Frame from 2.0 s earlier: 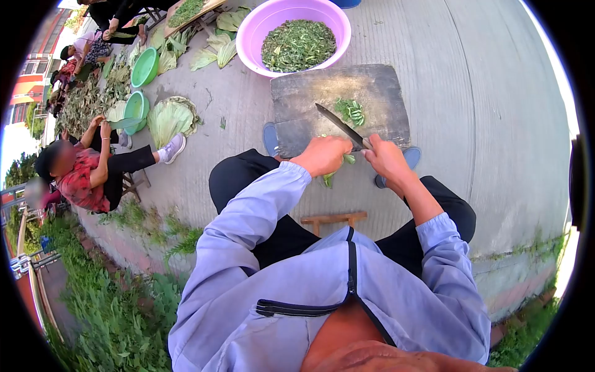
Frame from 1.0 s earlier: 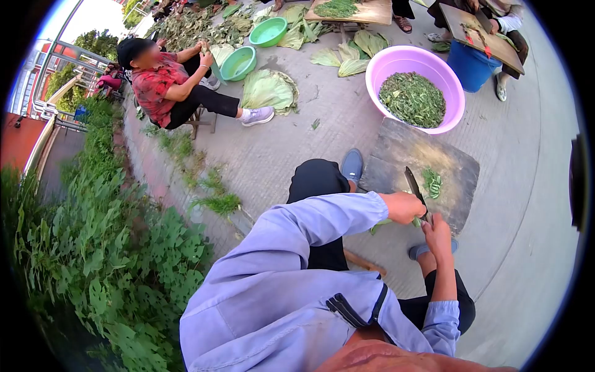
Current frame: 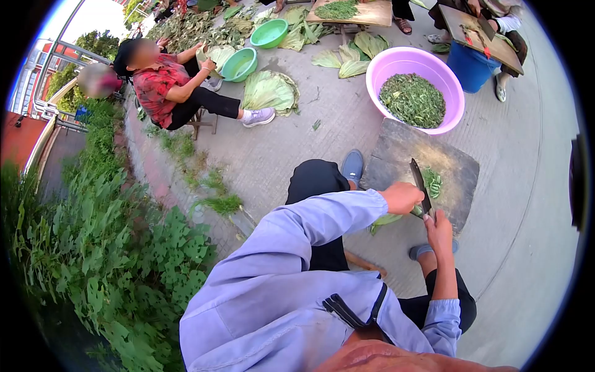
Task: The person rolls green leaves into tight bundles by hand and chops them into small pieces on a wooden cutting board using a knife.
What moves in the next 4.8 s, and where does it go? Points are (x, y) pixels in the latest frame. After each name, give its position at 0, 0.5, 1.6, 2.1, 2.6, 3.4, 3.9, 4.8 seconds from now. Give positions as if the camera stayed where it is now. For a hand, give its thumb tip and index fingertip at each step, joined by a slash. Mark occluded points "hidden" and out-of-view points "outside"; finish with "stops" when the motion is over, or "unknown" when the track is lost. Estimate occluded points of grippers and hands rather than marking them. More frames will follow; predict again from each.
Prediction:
left hand: (409, 205)/(412, 202) (408, 200)/(409, 196) (411, 191)/(413, 188) stops

